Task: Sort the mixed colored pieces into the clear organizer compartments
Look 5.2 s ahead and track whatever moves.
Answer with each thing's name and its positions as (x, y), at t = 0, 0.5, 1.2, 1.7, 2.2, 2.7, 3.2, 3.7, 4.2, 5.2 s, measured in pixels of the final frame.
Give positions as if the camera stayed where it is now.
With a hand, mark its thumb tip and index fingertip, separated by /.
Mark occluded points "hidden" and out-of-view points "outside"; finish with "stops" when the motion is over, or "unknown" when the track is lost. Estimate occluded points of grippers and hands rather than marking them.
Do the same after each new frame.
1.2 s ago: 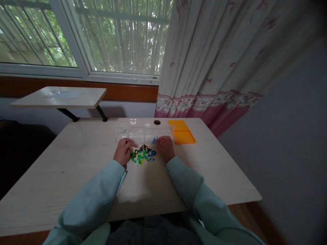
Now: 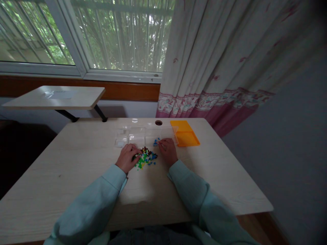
small blue piece: hidden hidden hidden (142, 152) (144, 151) (143, 150) (143, 151) (151, 147) (160, 140) hidden
left hand: (140, 156)/(142, 154) (142, 157)/(142, 154) (143, 154)/(141, 154) (143, 153)/(141, 153) (144, 155)/(146, 153) (143, 152)/(144, 147) (142, 151)/(144, 145) (139, 149)/(143, 144) (140, 150)/(143, 146) (142, 155)/(144, 153)
right hand: (158, 143)/(156, 143) (159, 143)/(157, 143) (159, 143)/(157, 143) (158, 143)/(156, 143) (153, 148)/(152, 148) (151, 150)/(149, 150) (146, 154)/(143, 152) (152, 147)/(151, 147) (161, 140)/(160, 141) (159, 141)/(159, 141)

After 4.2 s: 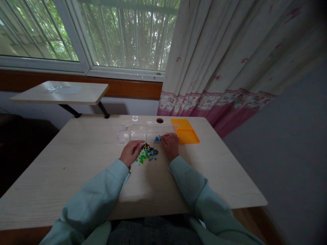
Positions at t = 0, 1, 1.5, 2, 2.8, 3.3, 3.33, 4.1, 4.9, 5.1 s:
small blue piece: hidden hidden hidden hidden (142, 148) (144, 148) (144, 148) (146, 148) (161, 138) (161, 139)
left hand: (141, 145)/(144, 142) (143, 151)/(145, 149) (142, 151)/(143, 149) (142, 152)/(144, 149) (144, 149)/(142, 148) (144, 147)/(143, 148) (144, 148)/(143, 148) (144, 148)/(145, 145) stops
right hand: (161, 138)/(160, 138) (160, 138)/(159, 138) (160, 139)/(159, 139) (160, 139)/(159, 139) (159, 139)/(158, 139) (151, 147)/(149, 145) (150, 148)/(148, 146) (147, 152)/(145, 151) (161, 138)/(161, 138) (161, 138)/(160, 138)

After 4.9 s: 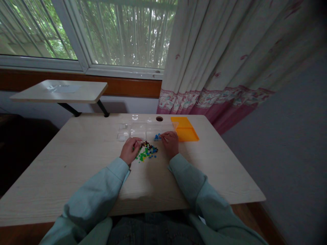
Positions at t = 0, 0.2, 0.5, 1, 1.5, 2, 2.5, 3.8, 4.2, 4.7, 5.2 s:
left hand: (140, 143)/(141, 142) (140, 144)/(142, 142) (141, 144)/(142, 143) (147, 150)/(150, 147) (145, 151)/(146, 150) (144, 153)/(148, 153) (143, 155)/(147, 153) (147, 153)/(145, 153) (146, 149)/(144, 149) (144, 146)/(142, 147) (147, 151)/(146, 148)

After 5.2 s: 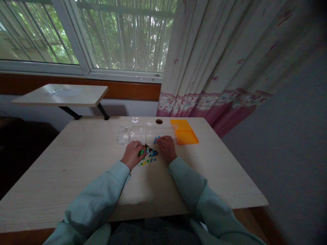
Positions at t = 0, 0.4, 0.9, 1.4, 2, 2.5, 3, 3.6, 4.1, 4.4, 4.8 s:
small blue piece: hidden (146, 151) (146, 148) (146, 149) (162, 137) (161, 137) hidden hidden hidden hidden hidden
left hand: (147, 153)/(145, 151) (146, 152)/(145, 151) (145, 148)/(144, 149) (145, 149)/(145, 149) (142, 146)/(144, 146) (142, 151)/(144, 148) (141, 157)/(144, 155) stops
right hand: (157, 141)/(156, 141) (157, 141)/(155, 140) (150, 149)/(148, 146) (149, 150)/(146, 149) (162, 137)/(161, 137) stops

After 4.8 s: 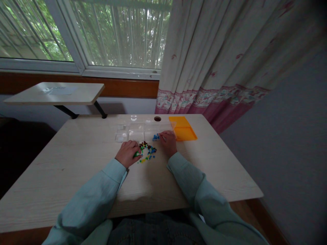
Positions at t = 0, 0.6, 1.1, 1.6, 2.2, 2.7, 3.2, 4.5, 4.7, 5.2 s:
small blue piece: hidden hidden (144, 150) (142, 144) (142, 145) (154, 136) (158, 135) hidden hidden hidden
left hand: (142, 156)/(140, 153) (143, 154)/(142, 154) (145, 151)/(145, 151) (140, 143)/(140, 145) (141, 144)/(143, 147) (140, 144)/(143, 144) (140, 144)/(143, 145) (145, 150)/(145, 149) stops
right hand: (160, 135)/(158, 135) (159, 135)/(158, 135) (159, 136)/(158, 135) (145, 147)/(143, 144) (145, 147)/(143, 146) (155, 138)/(154, 136) (158, 134)/(158, 134) stops

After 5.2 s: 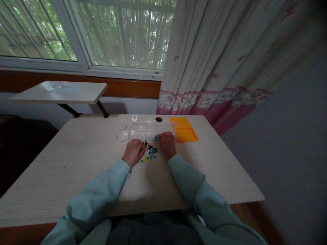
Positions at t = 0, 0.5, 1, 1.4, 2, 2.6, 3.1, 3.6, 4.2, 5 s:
small blue piece: (145, 148) (143, 145) (145, 146) (161, 135) (159, 136) hidden hidden hidden hidden hidden
small blue piece: hidden hidden hidden hidden hidden hidden hidden (144, 146) (145, 146) (158, 136)
right hand: (158, 137)/(157, 137) (147, 149)/(144, 146) (147, 149)/(144, 147) (160, 136)/(159, 135) (160, 135)/(159, 135) (160, 136)/(158, 136) (159, 136)/(159, 136) (153, 142)/(151, 141) (148, 148)/(145, 148) (160, 137)/(158, 136)

